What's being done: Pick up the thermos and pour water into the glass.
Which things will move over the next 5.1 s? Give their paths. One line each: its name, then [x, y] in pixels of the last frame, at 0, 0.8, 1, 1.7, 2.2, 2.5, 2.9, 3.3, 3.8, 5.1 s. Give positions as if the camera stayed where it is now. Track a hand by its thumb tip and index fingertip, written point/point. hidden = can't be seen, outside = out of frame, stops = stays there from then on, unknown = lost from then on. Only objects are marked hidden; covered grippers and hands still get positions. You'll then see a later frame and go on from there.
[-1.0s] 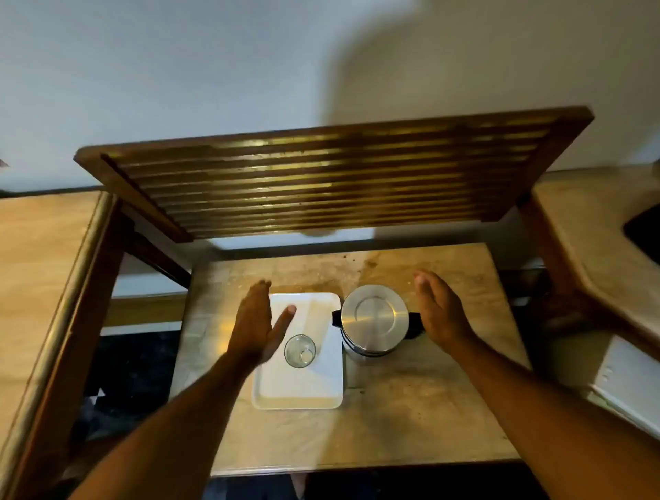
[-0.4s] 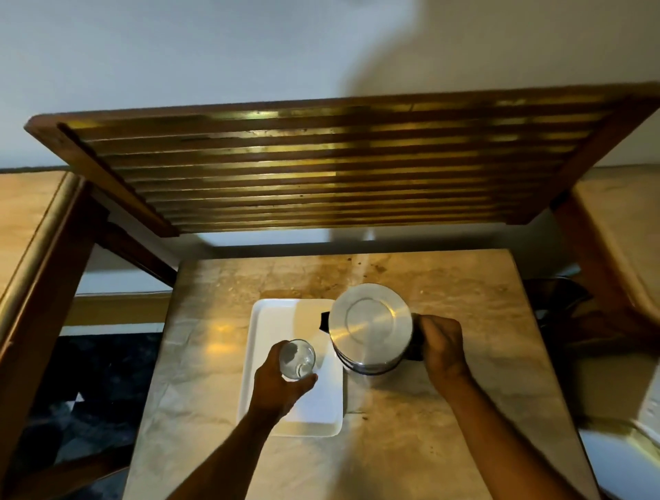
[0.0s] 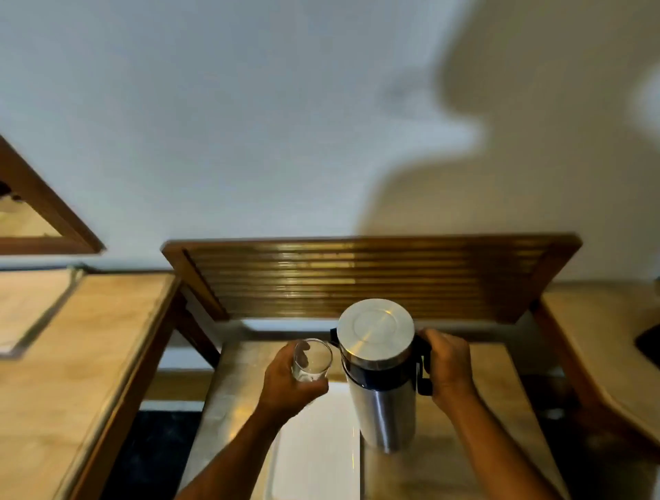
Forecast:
clear drinking glass: [311, 364] [134, 42] [131, 26] [149, 0] outside [174, 9] outside outside outside outside
steel thermos with blue band: [379, 379] outside hidden hidden hidden hidden hidden hidden hidden outside
left hand: [326, 386]/[314, 355] [256, 91]/[218, 24] [260, 78]/outside [275, 57]/outside [278, 50]/outside [282, 61]/outside [273, 43]/outside [284, 34]/outside [304, 24]/outside [277, 32]/outside

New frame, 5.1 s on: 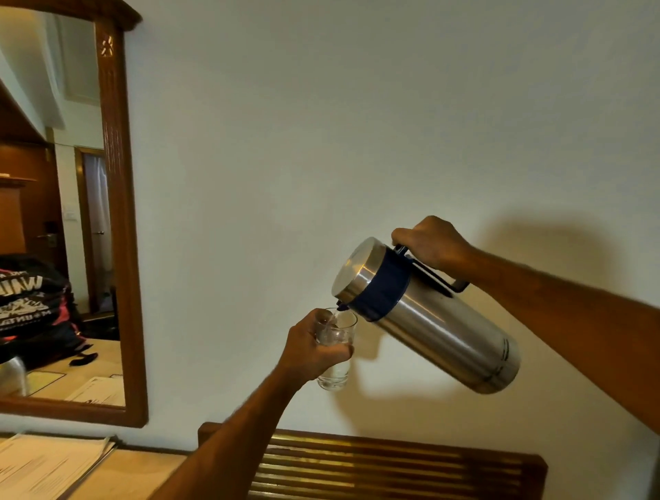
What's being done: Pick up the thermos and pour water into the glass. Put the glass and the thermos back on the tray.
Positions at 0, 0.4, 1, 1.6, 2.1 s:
clear drinking glass: [335, 349] [346, 384] outside outside outside
steel thermos with blue band: [425, 318] [419, 405] outside outside outside
left hand: [351, 351]/[339, 326] [359, 397]/[349, 363] outside outside outside
right hand: [396, 238]/[403, 255] [444, 334]/[442, 352] outside outside outside

